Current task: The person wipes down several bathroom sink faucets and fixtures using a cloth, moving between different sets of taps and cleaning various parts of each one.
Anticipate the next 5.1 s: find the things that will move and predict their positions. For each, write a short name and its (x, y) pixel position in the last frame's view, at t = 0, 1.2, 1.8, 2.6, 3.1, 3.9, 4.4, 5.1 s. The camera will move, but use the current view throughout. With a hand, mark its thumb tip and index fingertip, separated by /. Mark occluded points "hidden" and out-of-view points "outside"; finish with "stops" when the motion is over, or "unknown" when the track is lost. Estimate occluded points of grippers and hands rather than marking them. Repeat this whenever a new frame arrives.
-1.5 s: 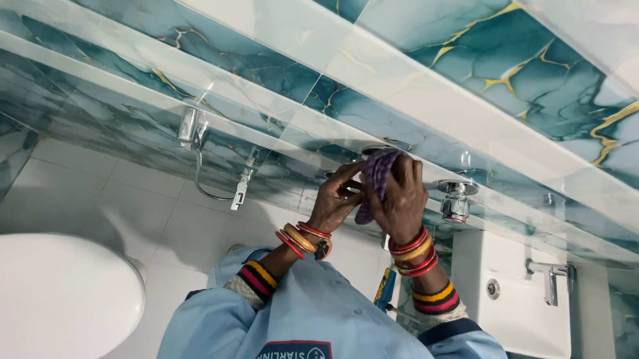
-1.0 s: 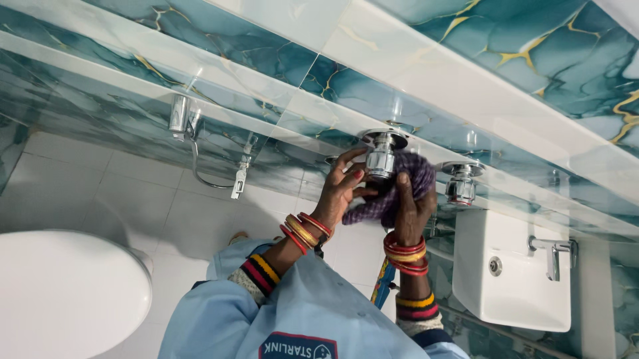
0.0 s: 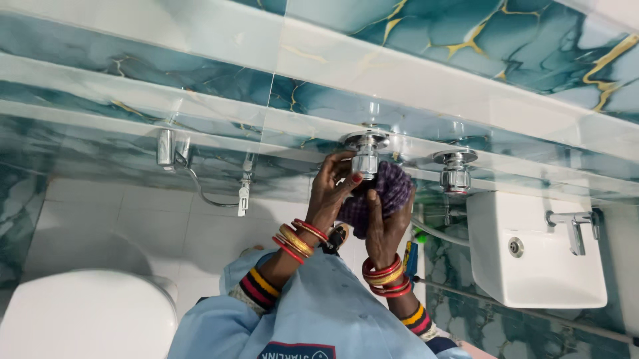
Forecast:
purple checkered cloth: (381, 193) (372, 196) (370, 219) (368, 213) (366, 222) (348, 225) (332, 191) (356, 194)
left hand: (358, 174)/(357, 157) (364, 182)/(349, 154) (370, 186)/(360, 158) (373, 185)/(364, 158) (376, 191)/(369, 162) (297, 191)/(332, 194) (338, 205)/(336, 186) (376, 216)/(371, 213)
right hand: (370, 191)/(386, 175) (381, 185)/(371, 175) (390, 193)/(376, 181) (395, 185)/(374, 177) (398, 192)/(378, 183) (388, 213)/(369, 204) (396, 198)/(405, 185) (384, 188)/(390, 166)

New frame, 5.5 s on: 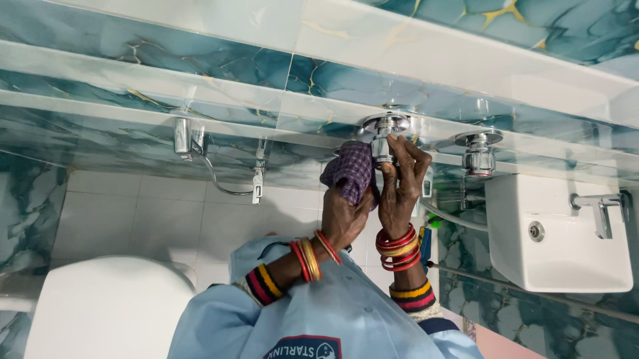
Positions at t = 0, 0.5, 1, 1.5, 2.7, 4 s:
purple checkered cloth: (350, 170) (351, 164) (351, 161) (352, 163) (349, 165) (367, 148)
left hand: (370, 191)/(362, 170) (368, 184)/(367, 168) (370, 179)/(370, 157) (374, 175)/(374, 156) (366, 193)/(362, 173) (371, 178)/(376, 158)
right hand: (384, 161)/(389, 139) (384, 162)/(390, 138) (382, 161)/(389, 137) (379, 161)/(388, 136) (379, 162)/(388, 138) (389, 171)/(426, 130)

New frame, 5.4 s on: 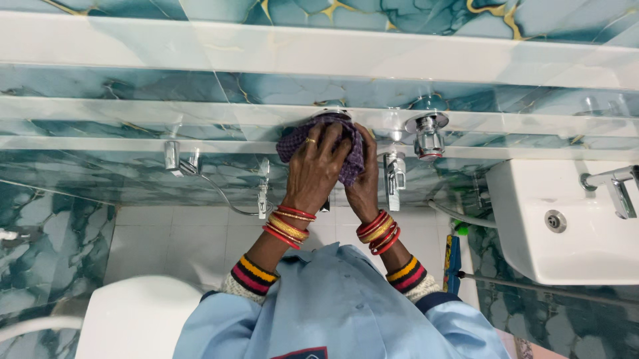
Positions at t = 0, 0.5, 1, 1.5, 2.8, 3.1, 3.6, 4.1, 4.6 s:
purple checkered cloth: (321, 143) (319, 198) (407, 221) (514, 183) (451, 140) (454, 152) (447, 150) (439, 142) (452, 151)
left hand: (332, 155)/(346, 137) (321, 200)/(319, 185) (419, 219)/(411, 209) (444, 167)/(436, 145) (442, 161)/(434, 125) (443, 160)/(438, 127) (447, 163)/(430, 122) (438, 164)/(421, 125) (447, 165)/(431, 130)
right hand: (330, 163)/(358, 125) (356, 178)/(364, 145) (429, 230)/(402, 209) (522, 189)/(512, 154) (453, 164)/(452, 152) (454, 171)/(451, 160) (449, 170)/(450, 157) (447, 161)/(439, 151) (451, 166)/(450, 150)

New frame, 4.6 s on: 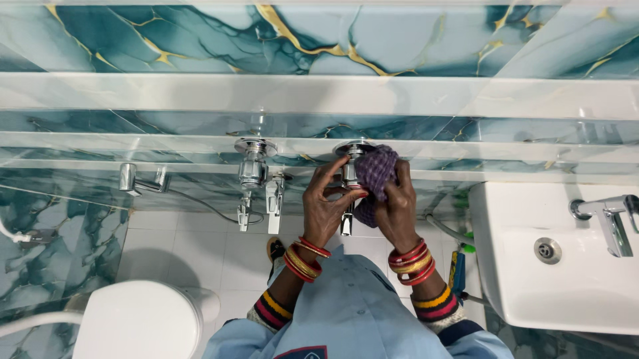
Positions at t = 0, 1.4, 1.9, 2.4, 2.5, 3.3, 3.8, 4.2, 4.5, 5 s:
purple checkered cloth: (375, 177) (370, 202) (361, 209) (357, 212) (358, 221) (355, 229) (321, 243) (311, 191) (308, 188) (311, 186)
left hand: (366, 193)/(348, 157) (364, 194)/(345, 158) (365, 193)/(345, 159) (364, 196)/(344, 161) (365, 196)/(345, 160) (317, 206)/(346, 206) (310, 240)/(325, 213) (316, 216)/(311, 195) (314, 208)/(307, 195) (315, 200)/(310, 189)
right hand: (377, 193)/(371, 177) (361, 201)/(361, 187) (357, 204)/(357, 195) (354, 206)/(353, 192) (352, 214)/(352, 198) (378, 226)/(364, 220) (351, 228)/(338, 222) (317, 199)/(319, 174) stops

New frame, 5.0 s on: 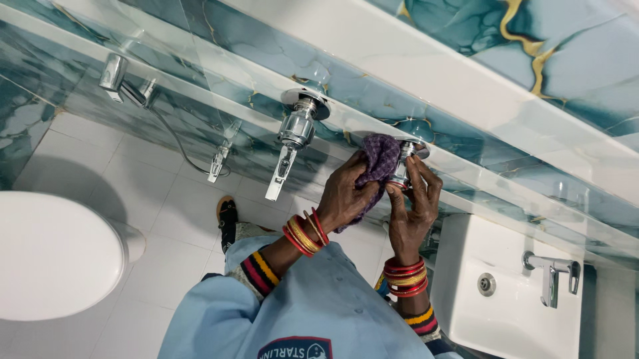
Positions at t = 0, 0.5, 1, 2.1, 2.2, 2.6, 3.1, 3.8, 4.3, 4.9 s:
purple checkered cloth: (377, 168) (371, 183) (371, 182) (369, 185) (370, 189) (367, 195) (366, 196) (364, 203) (371, 211) (421, 222)
left hand: (377, 183)/(373, 170) (375, 190)/(371, 195) (374, 189)/(374, 189) (373, 194)/(373, 192) (374, 190)/(373, 193) (369, 191)/(371, 196) (367, 189)/(372, 190) (364, 188)/(373, 185) (367, 207)/(375, 197) (380, 176)/(379, 167)
right hand: (388, 182)/(407, 160) (387, 180)/(407, 157) (388, 178)/(408, 155) (389, 177)/(410, 155) (388, 178)/(410, 156) (386, 178)/(408, 155) (387, 179)/(409, 156) (381, 180)/(406, 155) (422, 203)/(406, 178) (428, 227)/(424, 199)

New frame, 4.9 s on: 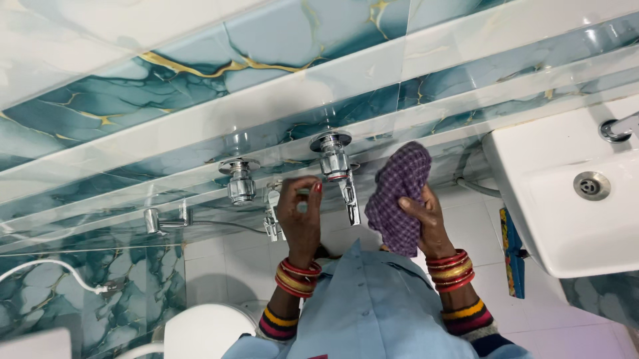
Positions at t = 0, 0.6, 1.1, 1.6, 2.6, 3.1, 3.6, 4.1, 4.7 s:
purple checkered cloth: (397, 197) (352, 177) (365, 239) (381, 222) (345, 188) (350, 175) (342, 156) (348, 172) (389, 224)
left hand: (323, 187)/(318, 180) (335, 182)/(321, 152) (335, 183)/(319, 154) (337, 181)/(321, 153) (336, 179)/(319, 151) (338, 181)/(321, 154) (337, 179)/(321, 153) (341, 179)/(325, 152) (345, 181)/(327, 152)
right hand: (400, 201)/(394, 173) (365, 193)/(353, 161) (381, 227)/(357, 215) (401, 194)/(387, 188) (350, 172)/(345, 155) (343, 180)/(345, 167) (340, 175)/(343, 162) (348, 174)/(347, 161) (397, 192)/(391, 179)

